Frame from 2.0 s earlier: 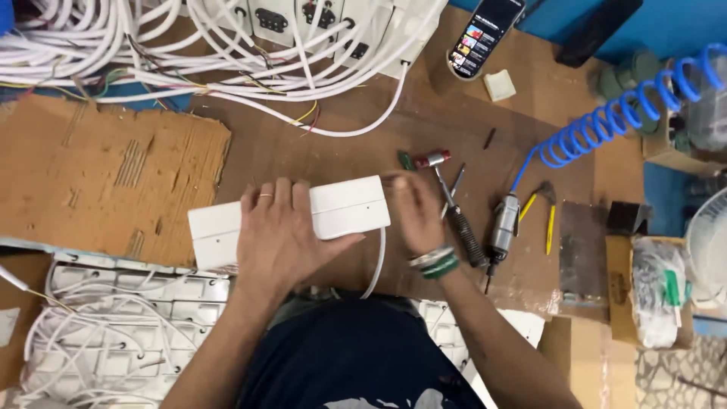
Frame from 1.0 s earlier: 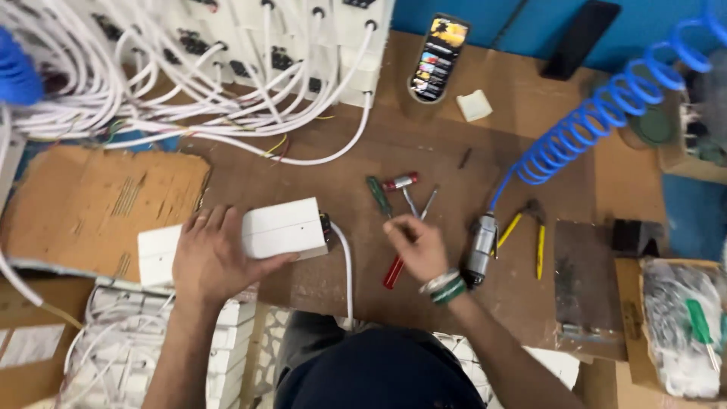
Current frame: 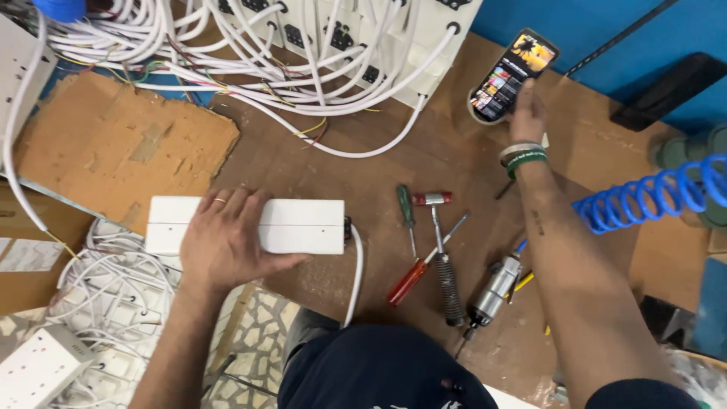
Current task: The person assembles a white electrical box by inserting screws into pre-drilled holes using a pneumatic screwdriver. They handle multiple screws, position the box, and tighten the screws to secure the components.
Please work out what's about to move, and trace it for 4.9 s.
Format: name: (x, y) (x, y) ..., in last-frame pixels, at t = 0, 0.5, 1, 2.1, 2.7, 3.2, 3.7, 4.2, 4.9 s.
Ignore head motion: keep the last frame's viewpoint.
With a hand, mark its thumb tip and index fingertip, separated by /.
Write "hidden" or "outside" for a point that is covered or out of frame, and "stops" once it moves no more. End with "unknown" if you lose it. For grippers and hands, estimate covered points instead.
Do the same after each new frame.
white electrical box with cable: (247, 226) (245, 227) (242, 226) (243, 227) (243, 227) (244, 224) (252, 211) stops
left hand: (307, 258)/(269, 199) (304, 263)/(262, 195) (299, 265)/(258, 194) (300, 262)/(257, 194) (300, 261)/(258, 192) (300, 259)/(259, 193) (297, 251)/(260, 184) (295, 246)/(253, 182) (290, 249)/(256, 186)
right hand: (526, 78)/(515, 89) (503, 92)/(519, 85) (497, 96)/(512, 90) (495, 94)/(509, 90) (497, 91)/(510, 88) (497, 85)/(512, 84) (330, 241)/(340, 155) (307, 246)/(303, 177) (314, 237)/(311, 180)

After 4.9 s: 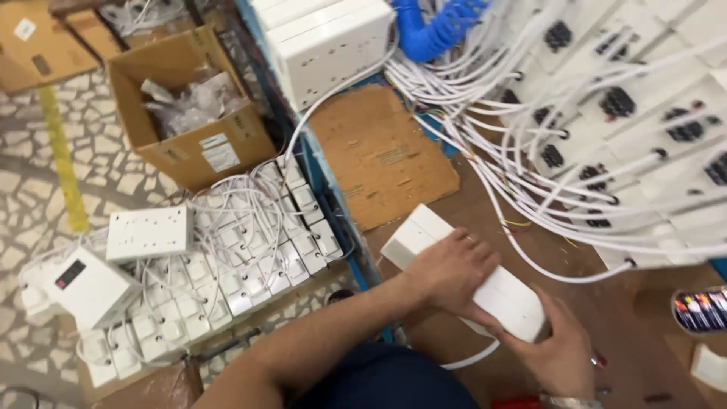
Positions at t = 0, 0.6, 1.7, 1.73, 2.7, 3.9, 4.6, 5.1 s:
white electrical box with cable: (463, 275) (482, 292) (479, 284) (475, 284) (457, 282) stops
smartphone with lit screen: (704, 310) (704, 310) (704, 310) (704, 310) (704, 310) (672, 316) (608, 321) (608, 321)
round brown cup of screws: (670, 309) (670, 309) (670, 309) (670, 309) (670, 309) (681, 365) (677, 390) (552, 272)
left hand: (495, 335)/(487, 261) (500, 327)/(521, 291) (496, 322)/(533, 285) (496, 324)/(530, 285) (570, 404)/(594, 325) (705, 370)/(704, 326) outside/(691, 406) (634, 266)/(603, 277)
right hand: (498, 334)/(529, 289) (501, 329)/(560, 325) (493, 333)/(545, 305) (488, 332)/(539, 305) (694, 382)/outside (677, 369)/outside (672, 400)/outside (553, 289)/(606, 263)

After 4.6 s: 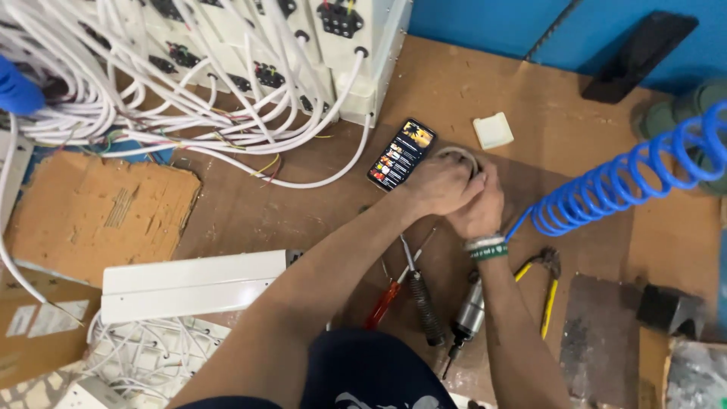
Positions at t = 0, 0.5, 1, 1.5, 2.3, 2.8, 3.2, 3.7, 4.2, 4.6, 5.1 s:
smartphone with lit screen: (401, 155) (401, 155) (401, 155) (401, 155) (401, 155) (401, 155) (401, 155) (401, 155) (401, 155) (411, 142) (449, 163)
round brown cup of screws: (457, 168) (291, 182) (263, 179) (292, 190) stops
handful of small silver screws: hidden hidden hidden hidden hidden (458, 285) (498, 279) (428, 232) (414, 233) (403, 231) (403, 231)
green-handled screwdriver: (384, 267) (384, 267) (384, 267) (384, 267) (384, 267) (384, 267) (478, 246) (466, 238) stops
red-handled screwdriver: (394, 289) (394, 289) (394, 289) (394, 289) (394, 289) (394, 289) (441, 322) (434, 302) stops
small red-headed mallet: (415, 278) (415, 278) (415, 278) (415, 278) (415, 278) (415, 278) (484, 276) (455, 287) stops
left hand: (484, 179)/(462, 177) (259, 155)/(282, 170) (252, 192)/(257, 179) (258, 180)/(266, 172) (342, 208)/(345, 247) (409, 244)/(383, 224) (484, 286)/(472, 256) (424, 278)/(409, 214) (421, 253)/(405, 202) (412, 186)/(378, 138) (439, 227)/(453, 167)
right hand: (438, 191)/(475, 158) (261, 218)/(264, 162) (214, 224)/(218, 165) (244, 220)/(261, 160) (382, 215)/(367, 215) (477, 275)/(469, 263) (519, 262)/(506, 255) (456, 208)/(427, 217) (421, 228)/(411, 211) (425, 195)/(431, 191) (466, 151)/(444, 162)

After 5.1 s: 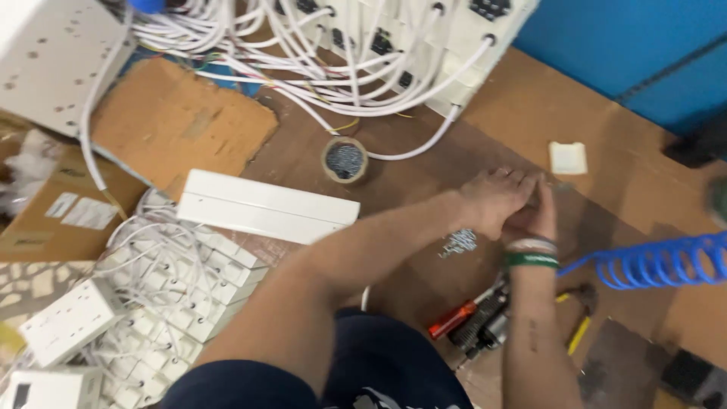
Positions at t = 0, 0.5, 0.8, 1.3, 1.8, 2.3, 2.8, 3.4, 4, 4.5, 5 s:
smartphone with lit screen: (515, 178) (550, 212) (600, 211) (569, 141) (550, 78) (543, 94) (573, 91) (542, 105) stops
round brown cup of screws: (345, 160) (356, 172) (514, 148) (523, 131) stops
left hand: (492, 237)/(528, 182) (338, 193)/(368, 148) (510, 160)/(524, 131) (409, 198)/(424, 168) (265, 179)/(248, 170) (255, 187)/(243, 179) (273, 202)/(262, 190) (261, 199)/(263, 178) (311, 254)/(319, 191) (328, 263)/(330, 196) (366, 320)/(371, 300)
right hand: (549, 170)/(515, 175) (528, 198)/(541, 212) (573, 192)/(569, 200) (537, 139)/(563, 133) (512, 91)/(570, 80) (503, 91)/(557, 106) (530, 100)/(589, 112) (499, 140)/(546, 155) (328, 231)/(350, 206) (439, 259)/(444, 253) (379, 303)/(380, 292)

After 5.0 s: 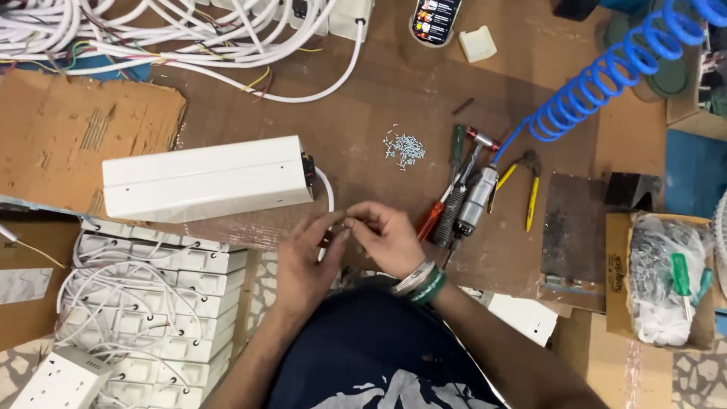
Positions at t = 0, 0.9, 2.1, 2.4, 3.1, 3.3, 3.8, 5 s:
white electrical box with cable: (206, 178) (206, 178) (206, 178) (206, 178) (199, 184) (202, 181) (211, 181) (233, 165)
silver pneumatic screwdriver: (477, 200) (473, 186) (177, 130) (153, 136) (198, 118) (197, 122) (220, 119) (208, 140)
single small screw: (341, 224) hidden (244, 209) (250, 200) (215, 176) (215, 172) (229, 172) hidden
left hand: (346, 237)/(344, 214) (317, 250)/(316, 239) (235, 222)/(247, 206) (243, 212)/(249, 199) (253, 180)/(217, 135) (255, 172)/(219, 129) (265, 174)/(230, 130) (296, 181)/(266, 141)
right hand: (351, 223)/(348, 214) (458, 199)/(487, 185) (238, 90)/(199, 68) (210, 100)/(183, 66) (225, 131)/(222, 84) (220, 133)/(221, 90) (236, 140)/(232, 102) (221, 141)/(223, 112)

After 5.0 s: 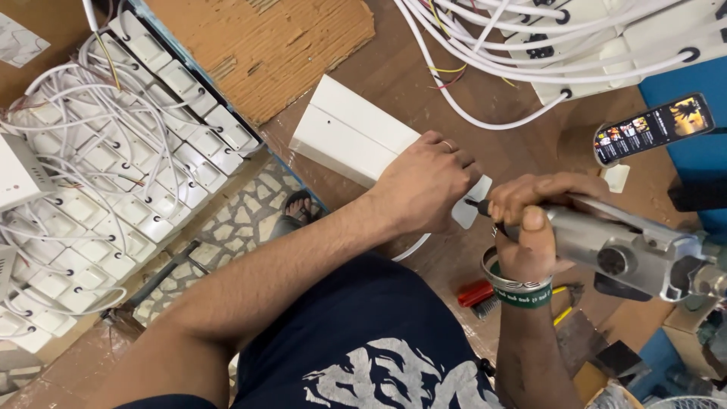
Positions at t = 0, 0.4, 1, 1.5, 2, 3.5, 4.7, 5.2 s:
white electrical box with cable: (389, 153) (388, 150) (387, 149) (388, 149) (387, 148) (391, 147) (437, 168) (437, 168)
silver pneumatic screwdriver: (602, 247) (600, 239) (593, 224) (597, 228) (590, 233) (596, 230) (582, 219) (574, 216)
left hand: (448, 224)/(460, 179) (452, 218)/(463, 178) (454, 216)/(465, 175) (455, 215)/(466, 176) (455, 216)/(465, 177) (458, 218)/(469, 176) (607, 269)/(666, 189) (603, 252)/(583, 206)
right hand: (529, 207)/(550, 190) (528, 201)/(549, 194) (519, 189)/(544, 181) (527, 194)/(549, 185) (518, 198)/(541, 188) (525, 194)/(551, 183) (519, 206)/(544, 184) (496, 198)/(517, 177)

